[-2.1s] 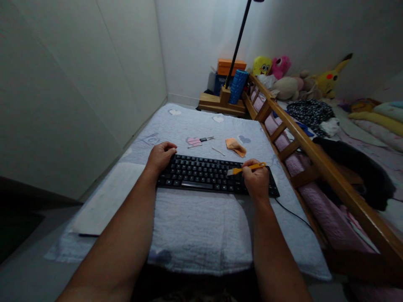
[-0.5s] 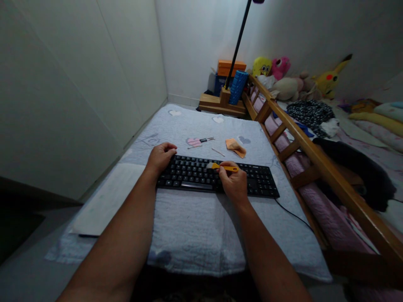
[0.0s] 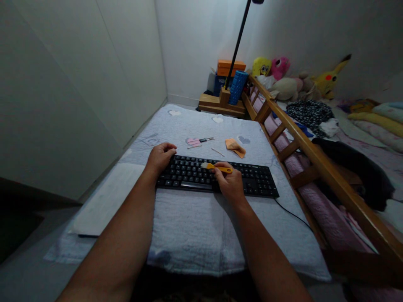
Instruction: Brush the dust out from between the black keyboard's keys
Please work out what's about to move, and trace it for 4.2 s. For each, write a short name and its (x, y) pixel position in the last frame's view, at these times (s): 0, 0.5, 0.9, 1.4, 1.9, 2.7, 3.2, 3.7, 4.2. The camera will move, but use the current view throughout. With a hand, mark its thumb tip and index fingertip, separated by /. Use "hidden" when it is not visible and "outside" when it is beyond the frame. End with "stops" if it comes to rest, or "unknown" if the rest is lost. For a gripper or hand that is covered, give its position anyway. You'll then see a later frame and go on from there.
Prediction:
small yellow-handled brush: (217, 168) (234, 168) (238, 167) (238, 167) (251, 168) (250, 168) (256, 166) (214, 164) (221, 164)
right hand: (215, 168)/(212, 168) (233, 167)/(230, 170) (237, 166)/(234, 168) (237, 167)/(234, 168) (251, 166)/(248, 168) (250, 166)/(247, 168) (253, 166)/(250, 166) (213, 166)/(211, 164) (219, 164)/(217, 164)

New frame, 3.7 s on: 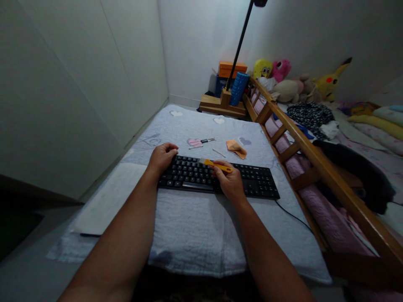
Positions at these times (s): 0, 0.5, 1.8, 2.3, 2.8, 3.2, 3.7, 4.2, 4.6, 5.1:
small yellow-handled brush: (216, 165) (223, 165) (226, 167) (237, 167) (246, 168) (243, 167) (255, 167) (244, 167) (255, 167) (246, 166)
right hand: (215, 167)/(212, 164) (221, 165)/(219, 164) (225, 167)/(222, 166) (237, 167)/(233, 167) (245, 167)/(242, 167) (243, 167)/(239, 167) (254, 168)/(251, 168) (244, 167)/(241, 167) (255, 167)/(252, 167) (247, 166)/(243, 165)

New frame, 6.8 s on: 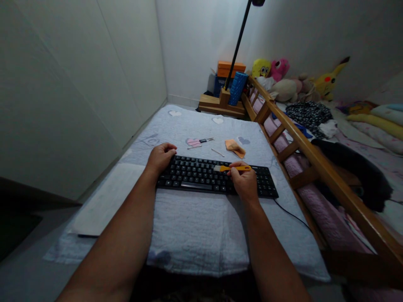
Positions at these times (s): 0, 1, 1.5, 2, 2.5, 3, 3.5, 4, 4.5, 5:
small yellow-handled brush: (233, 169) (233, 170) (245, 169) (232, 170) (238, 168) (237, 169) (248, 169) (239, 168) (240, 171) (233, 171)
right hand: (232, 168)/(230, 168) (232, 170)/(229, 170) (245, 168)/(241, 170) (232, 170)/(228, 171) (238, 168)/(234, 168) (237, 169)/(234, 170) (249, 167)/(245, 169) (239, 168)/(235, 169) (241, 170)/(237, 172) (234, 171)/(231, 171)

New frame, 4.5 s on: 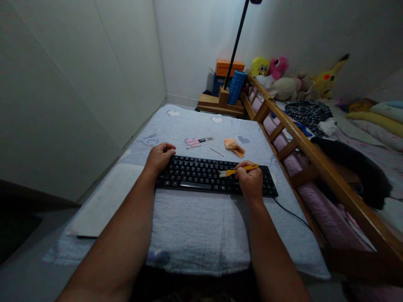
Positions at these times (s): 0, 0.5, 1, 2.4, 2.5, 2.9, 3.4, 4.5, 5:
small yellow-handled brush: (239, 170) (233, 170) (244, 170) (234, 168) (231, 170) (238, 167) (228, 169) (233, 168) (234, 175)
right hand: (240, 169)/(237, 171) (233, 170)/(230, 170) (244, 167)/(241, 170) (235, 168)/(232, 168) (230, 170)/(228, 170) (236, 167)/(233, 167) (228, 170)/(224, 170) (231, 171)/(228, 170) (235, 176)/(232, 178)

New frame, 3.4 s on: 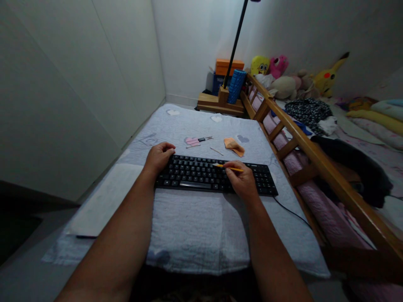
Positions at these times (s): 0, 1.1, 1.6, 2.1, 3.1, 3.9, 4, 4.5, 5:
small yellow-handled brush: (228, 168) (232, 167) (233, 174) (235, 166) (235, 165) (235, 173) (237, 172) (237, 166) (238, 172)
right hand: (227, 169)/(223, 169) (231, 170)/(228, 169) (234, 175)/(231, 177) (232, 168)/(229, 167) (229, 167)/(229, 164) (234, 175)/(232, 176) (235, 175)/(232, 175) (233, 167)/(231, 168) (236, 173)/(235, 176)

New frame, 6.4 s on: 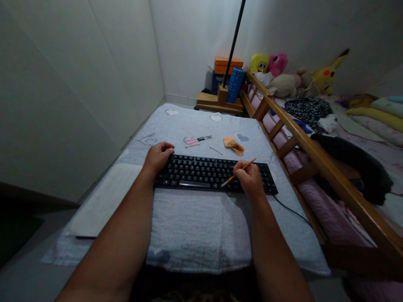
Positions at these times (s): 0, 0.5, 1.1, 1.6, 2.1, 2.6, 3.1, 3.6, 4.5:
small yellow-handled brush: (239, 172) (238, 164) (242, 164) stops
right hand: (237, 172)/(236, 175) (233, 164)/(231, 166) (237, 164)/(235, 166) (237, 166)/(236, 171) (237, 163)/(235, 166) (241, 167)/(239, 172) (237, 162)/(235, 165) (239, 165)/(237, 170) (239, 164)/(238, 169)

